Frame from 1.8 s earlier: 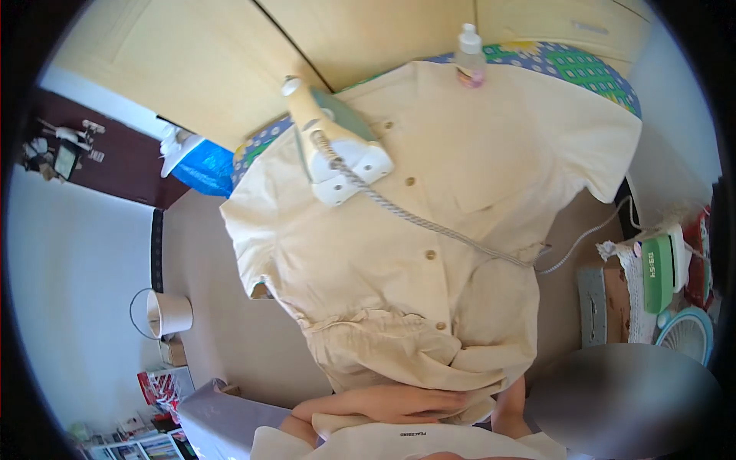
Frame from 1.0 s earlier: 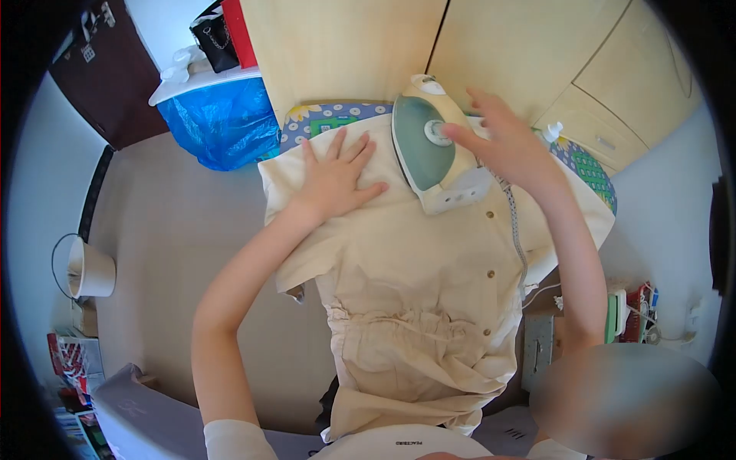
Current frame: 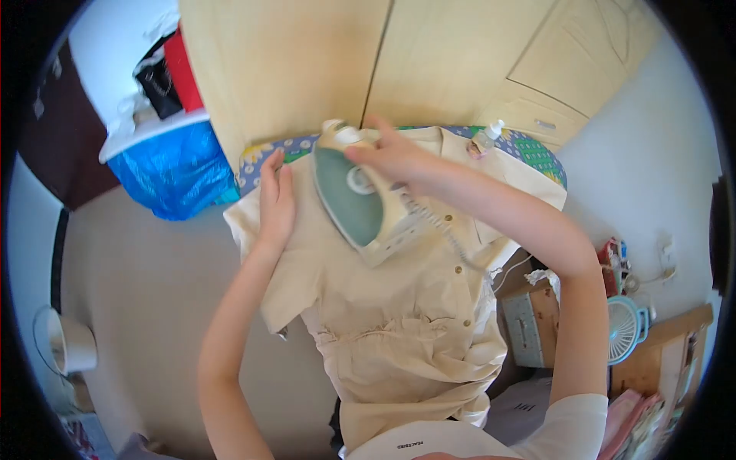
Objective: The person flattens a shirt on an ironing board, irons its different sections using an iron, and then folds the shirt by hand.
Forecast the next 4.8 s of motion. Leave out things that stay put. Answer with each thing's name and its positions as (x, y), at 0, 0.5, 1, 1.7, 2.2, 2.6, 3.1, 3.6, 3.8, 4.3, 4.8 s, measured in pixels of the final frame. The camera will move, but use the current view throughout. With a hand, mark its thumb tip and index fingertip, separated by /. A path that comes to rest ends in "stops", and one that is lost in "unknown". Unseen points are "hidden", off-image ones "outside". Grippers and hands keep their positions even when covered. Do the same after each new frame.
cream and green steam iron: (366, 195) (387, 200) (393, 198) (380, 181) (374, 181) (379, 188) (387, 195) (380, 191) (380, 191) (385, 194) (415, 186)
left hand: (285, 169)/(278, 152) (321, 141)/(332, 126) (409, 142)/(387, 172) (396, 146)/(376, 154) (391, 151)/(371, 158) (399, 170)/(377, 170) (415, 147)/(393, 163) (345, 169)/(346, 158) (330, 258)/(335, 240) (328, 283)/(332, 268) (318, 281)/(307, 277)
right hand: (349, 139)/(369, 110) (429, 156)/(429, 139) (430, 158)/(431, 143) (430, 158)/(434, 145) (429, 157)/(432, 149) (428, 156)/(430, 150) (428, 157)/(429, 149) (436, 153)/(437, 147) (447, 131)/(440, 128) (367, 171)/(372, 155) (406, 135)/(415, 121)

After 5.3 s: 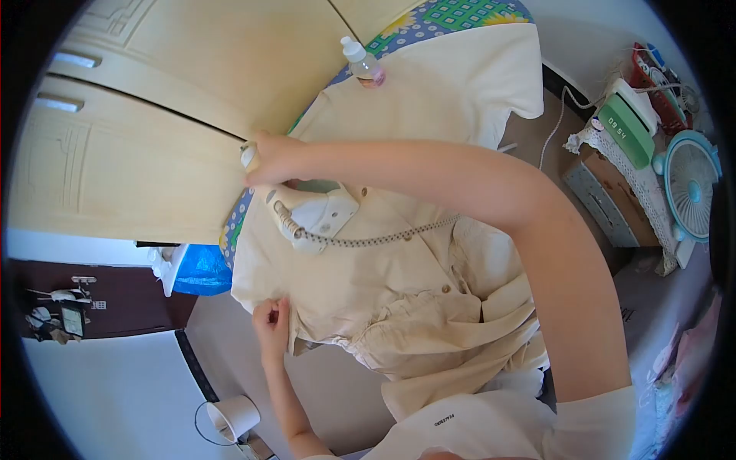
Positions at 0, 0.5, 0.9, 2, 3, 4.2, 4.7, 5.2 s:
cream and green steam iron: (308, 205) (309, 185) (315, 183) (302, 190) (297, 191) (280, 199) (274, 200) (274, 202)
left hand: (284, 301)/(279, 315) (264, 163)/(273, 176) (294, 156)/(275, 180) (289, 158)/(274, 179) (230, 161)/(243, 161) (262, 230)/(245, 216) (257, 228)/(240, 217) (261, 226)/(231, 215)
right hand: (251, 180)/(267, 151) (346, 111)/(350, 111) (352, 113)/(352, 111) (348, 121)/(343, 113) (347, 118)/(342, 113) (268, 184)/(234, 162) (257, 185)/(237, 148) (258, 192)/(240, 158)

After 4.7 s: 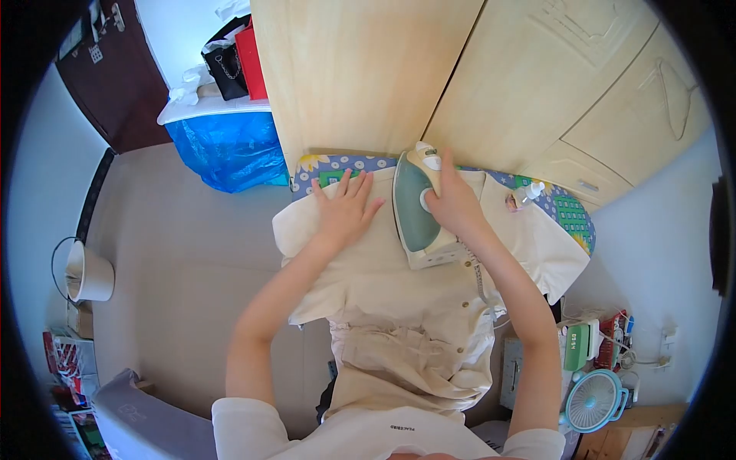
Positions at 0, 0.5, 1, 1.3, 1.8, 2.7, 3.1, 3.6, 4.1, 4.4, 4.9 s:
cream and green steam iron: (428, 209) (421, 207) (420, 208) (421, 209) (424, 210) (427, 205) (440, 207) (443, 212) (429, 207) (421, 213) (470, 233)
right hand: (435, 190)/(448, 152) (429, 193)/(435, 154) (426, 199)/(428, 161) (430, 196)/(434, 157) (429, 192)/(439, 155) (432, 186)/(445, 155) (447, 189)/(459, 154) (446, 195)/(454, 157) (430, 185)/(449, 154) (411, 174)/(437, 152) (356, 419)/(353, 405)

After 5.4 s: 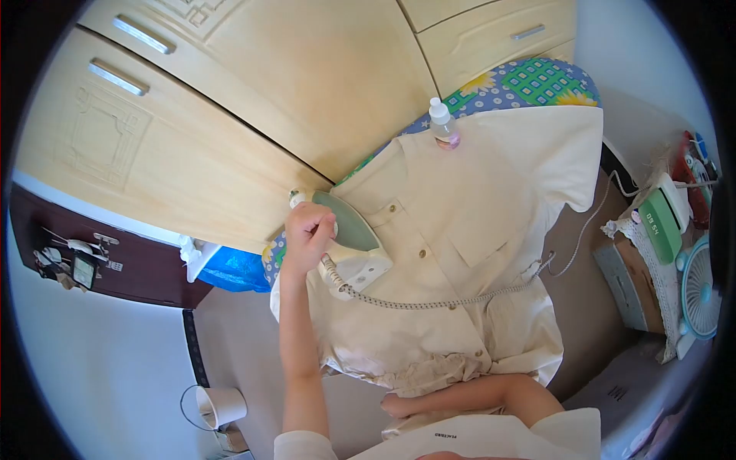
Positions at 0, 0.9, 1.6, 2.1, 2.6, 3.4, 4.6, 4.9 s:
cream and green steam iron: (343, 242) (344, 243) (363, 235) (366, 232) (370, 231) (370, 229) (336, 233) (336, 233)
left hand: (331, 216)/(325, 235) (334, 216)/(323, 233) (351, 209)/(343, 228) (340, 184)/(346, 219) (349, 190)/(346, 220) (353, 193)/(350, 212) (249, 198)/(262, 209) (317, 234)/(308, 218)

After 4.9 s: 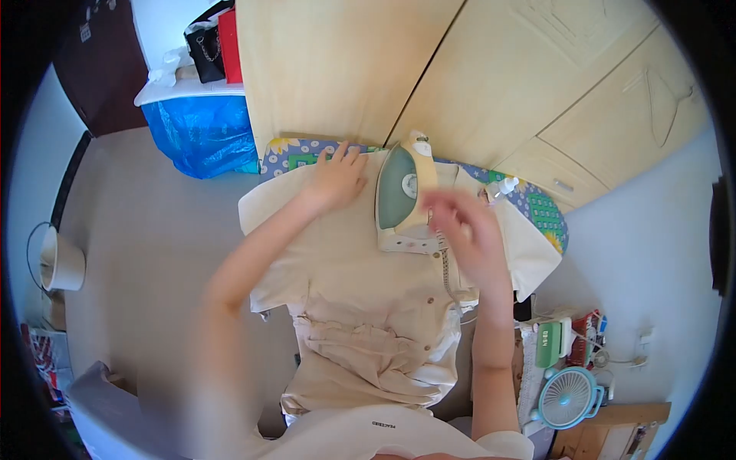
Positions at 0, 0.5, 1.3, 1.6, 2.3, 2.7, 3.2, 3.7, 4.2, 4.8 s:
cream and green steam iron: (408, 195) (405, 196) (362, 187) (351, 190) (355, 187) (348, 191) (347, 197) (335, 189) (403, 175) (398, 211)
left hand: (361, 175)/(360, 155) (325, 200)/(313, 159) (260, 191)/(261, 199) (242, 188)/(241, 201) (242, 190)/(240, 204) (242, 189)/(240, 204) (241, 189)/(239, 204) (239, 190)/(239, 204) (269, 201)/(254, 168) (323, 202)/(315, 170)
right hand: (429, 225)/(424, 207) (408, 181)/(423, 146) (356, 164)/(367, 130) (348, 167)/(355, 135) (352, 165)/(363, 155) (356, 177)/(361, 159) (358, 180)/(360, 165) (332, 176)/(345, 160) (409, 152)/(413, 153) (401, 170)/(399, 183)

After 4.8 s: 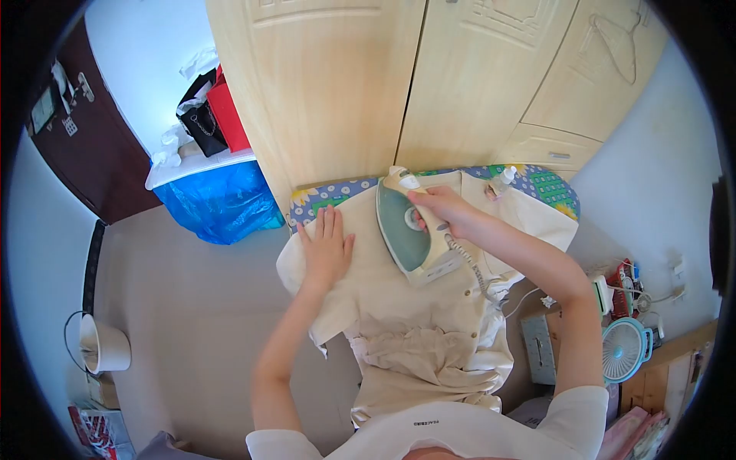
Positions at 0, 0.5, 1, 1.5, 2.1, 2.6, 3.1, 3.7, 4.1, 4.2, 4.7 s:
cream and green steam iron: (416, 228) (395, 221) (398, 224) (398, 224) (398, 224) (398, 224) (398, 224) (395, 225) (468, 202) (518, 202) (589, 195)
small clear spray bottle: (499, 184) (499, 184) (499, 181) (546, 168) stops
left hand: (351, 238)/(336, 212) (345, 235)/(331, 212) (341, 237)/(331, 213) (342, 235)/(334, 214) (343, 236)/(336, 214) (344, 236)/(336, 213) (343, 235)/(334, 213) (342, 234)/(335, 213) (340, 233)/(336, 213) (344, 231)/(338, 210) (380, 217)/(372, 191)
right hand: (409, 193)/(410, 204) (384, 183)/(383, 196) (488, 184)/(511, 167) (538, 169)/(557, 163) (463, 200)/(470, 180) (462, 200)/(465, 179) (461, 189)/(462, 181) (390, 225)/(402, 175) (493, 200)/(486, 184) (544, 198)/(536, 179) (600, 190)/(598, 180)

